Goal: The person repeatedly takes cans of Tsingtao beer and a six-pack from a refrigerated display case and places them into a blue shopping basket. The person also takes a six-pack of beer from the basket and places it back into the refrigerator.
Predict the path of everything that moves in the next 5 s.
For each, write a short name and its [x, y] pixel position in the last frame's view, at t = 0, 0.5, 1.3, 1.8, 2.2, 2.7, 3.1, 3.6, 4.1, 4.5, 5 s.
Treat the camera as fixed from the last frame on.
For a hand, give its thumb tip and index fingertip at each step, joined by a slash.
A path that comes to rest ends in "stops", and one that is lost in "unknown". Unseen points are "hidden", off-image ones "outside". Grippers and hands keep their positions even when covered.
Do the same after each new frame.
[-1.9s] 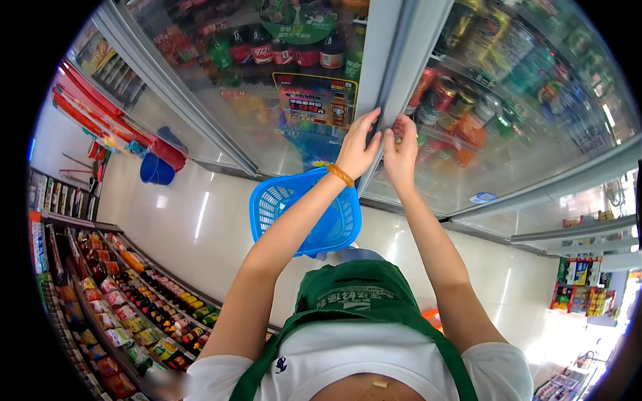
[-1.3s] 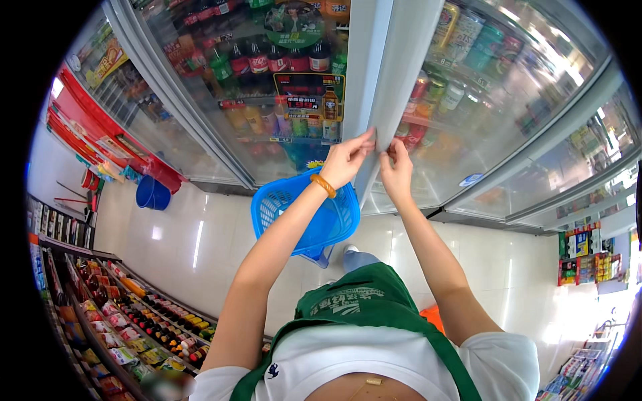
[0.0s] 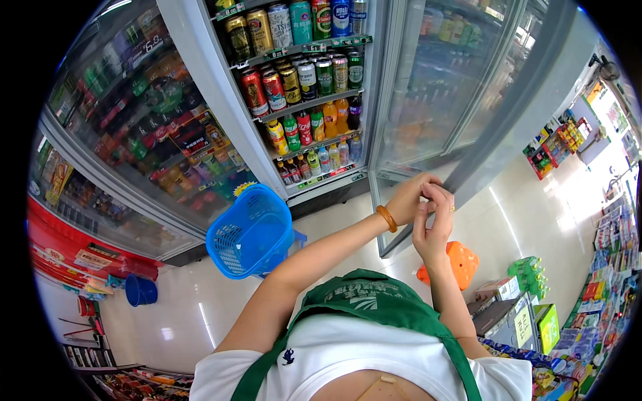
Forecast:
glass refrigerator door: [461, 105] [469, 38] stops
small green beer can: hidden outside outside outside outside outside [275, 58] [232, 201] [253, 228] stops
left hand: [435, 204]/[439, 185] [428, 166]/[431, 159] [301, 64]/[304, 60] [333, 9]/[337, 2] outside outside [270, 80]/[264, 72] [231, 212]/[233, 211] [252, 230]/[252, 233] [255, 232]/[253, 236] [231, 178]/[224, 171]
right hand: [423, 205]/[426, 188] [444, 180]/[442, 165] [350, 76]/[345, 70] outside outside outside [275, 67]/[271, 38] [237, 204]/[224, 191] [256, 232]/[245, 222] [255, 231]/[243, 222] [237, 184]/[229, 168]

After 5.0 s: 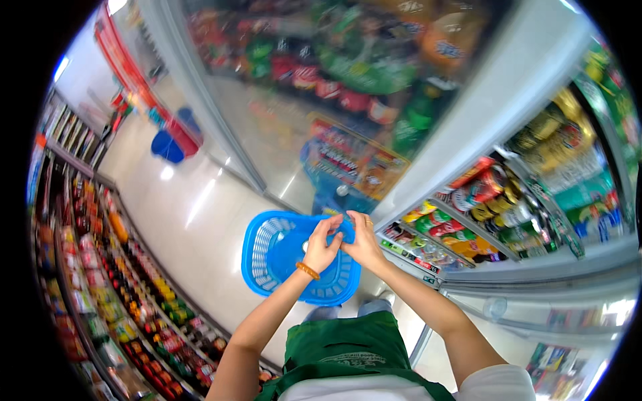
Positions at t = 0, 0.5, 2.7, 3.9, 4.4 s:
shrink-wrapped pack of green beer cans: hidden hidden [596, 311] [274, 257] [277, 254]
left hand: [341, 235]/[342, 216] [561, 279]/[588, 256] [536, 334]/[603, 328] [273, 274]/[275, 274] [279, 266]/[281, 265]
right hand: [341, 241]/[351, 212] [606, 245]/[616, 233] unknown

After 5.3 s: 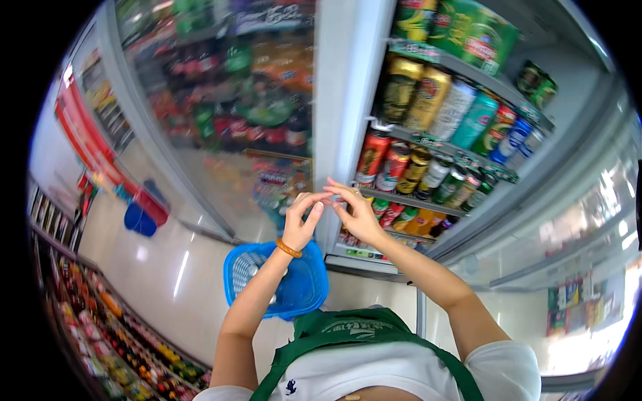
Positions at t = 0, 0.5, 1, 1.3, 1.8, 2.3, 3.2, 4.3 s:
small green beer can: [543, 92] [566, 101] [559, 94] [564, 95] [568, 113] [322, 230] [272, 262] hidden
left hand: [324, 206]/[328, 198] [538, 116]/[537, 108] [538, 90]/[536, 78] [539, 91]/[531, 76] [522, 109]/[536, 96] [307, 251]/[309, 230] [271, 273]/[269, 268] [317, 233]/[319, 219]
right hand: [335, 207]/[328, 191] [546, 101]/[556, 93] [536, 95]/[562, 80] [542, 89]/[563, 84] [542, 104]/[569, 95] [316, 238]/[315, 207] [278, 272]/[269, 256] [325, 233]/[324, 214]

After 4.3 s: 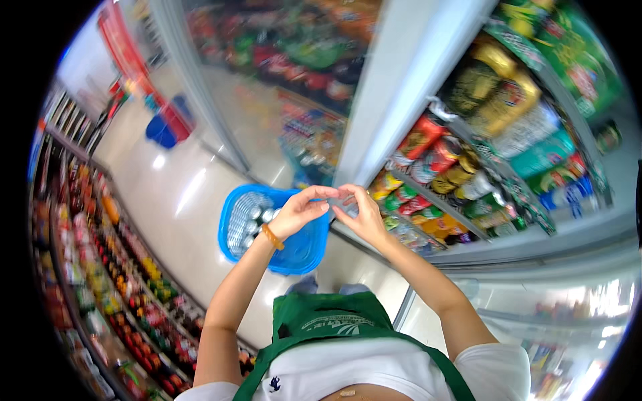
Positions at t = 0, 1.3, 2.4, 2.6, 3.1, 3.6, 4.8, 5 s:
small green beer can: [607, 136] [609, 133] [517, 175] [381, 187] [257, 212] [250, 211] hidden hidden
left hand: [327, 207]/[335, 191] [607, 151]/[602, 121] [488, 161]/[515, 154] [348, 183]/[365, 171] [241, 222]/[248, 207] [246, 227]/[245, 213] [296, 171]/[304, 160] [375, 164]/[388, 151]
right hand: [337, 208]/[343, 187] [610, 137]/[624, 130] [521, 201]/[544, 167] [378, 203]/[387, 173] [258, 221]/[260, 203] [254, 218]/[245, 200] [324, 183]/[328, 160] [412, 172]/[422, 149]

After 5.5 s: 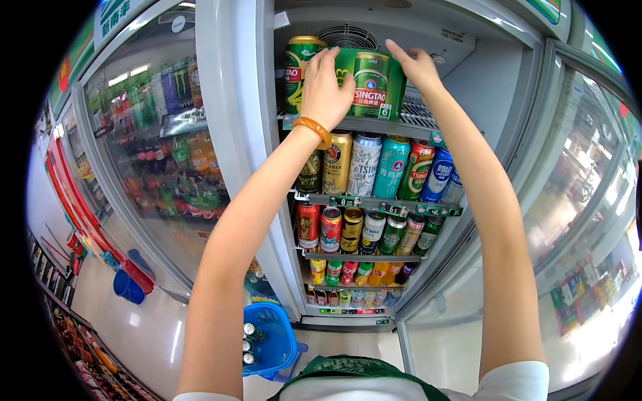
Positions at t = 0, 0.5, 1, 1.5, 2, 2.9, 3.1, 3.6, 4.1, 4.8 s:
green Tsingtao 1903 six-pack carton: [367, 85] [355, 81] [373, 88] [392, 104] [304, 219] [262, 342] [268, 344] [275, 350] [270, 348] [269, 349]
left hand: [349, 75]/[335, 48] [338, 63]/[312, 46] [354, 81]/[327, 78] [363, 131]/[340, 130] [277, 289]/[255, 288] [245, 352]/[243, 356] [253, 354]/[252, 358] [261, 358]/[261, 361] [257, 353]/[256, 355] [265, 277]/[267, 269]
right hand: [387, 47]/[406, 55] [390, 49]/[393, 64] [399, 85]/[416, 96] [416, 130]/[429, 125] [336, 238]/[345, 209] [258, 333]/[268, 327] [263, 336]/[273, 328] [272, 342]/[280, 333] [271, 336]/[271, 333] [287, 267]/[283, 261]

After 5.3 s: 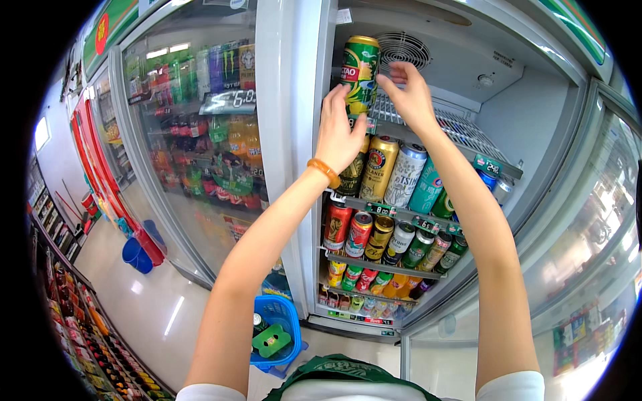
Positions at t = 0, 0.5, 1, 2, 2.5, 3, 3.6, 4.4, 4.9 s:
tall green Tsingtao can with gold top: [359, 75] [362, 70] [298, 197] [241, 333] [270, 327] [273, 329] stops
left hand: [361, 117]/[347, 89] [369, 99]/[337, 68] [277, 201]/[282, 179] [242, 342]/[242, 336] [270, 344]/[266, 329] [266, 345]/[265, 328] [258, 303]/[260, 292] [364, 107]/[336, 80] [370, 105]/[343, 79]
right hand: [380, 77]/[395, 67] [348, 61]/[367, 53] [288, 200]/[300, 162] [250, 339]/[239, 324] [273, 336]/[268, 317] [270, 337]/[278, 324] [277, 310]/[276, 302] [359, 72]/[385, 69] [353, 63]/[372, 58]

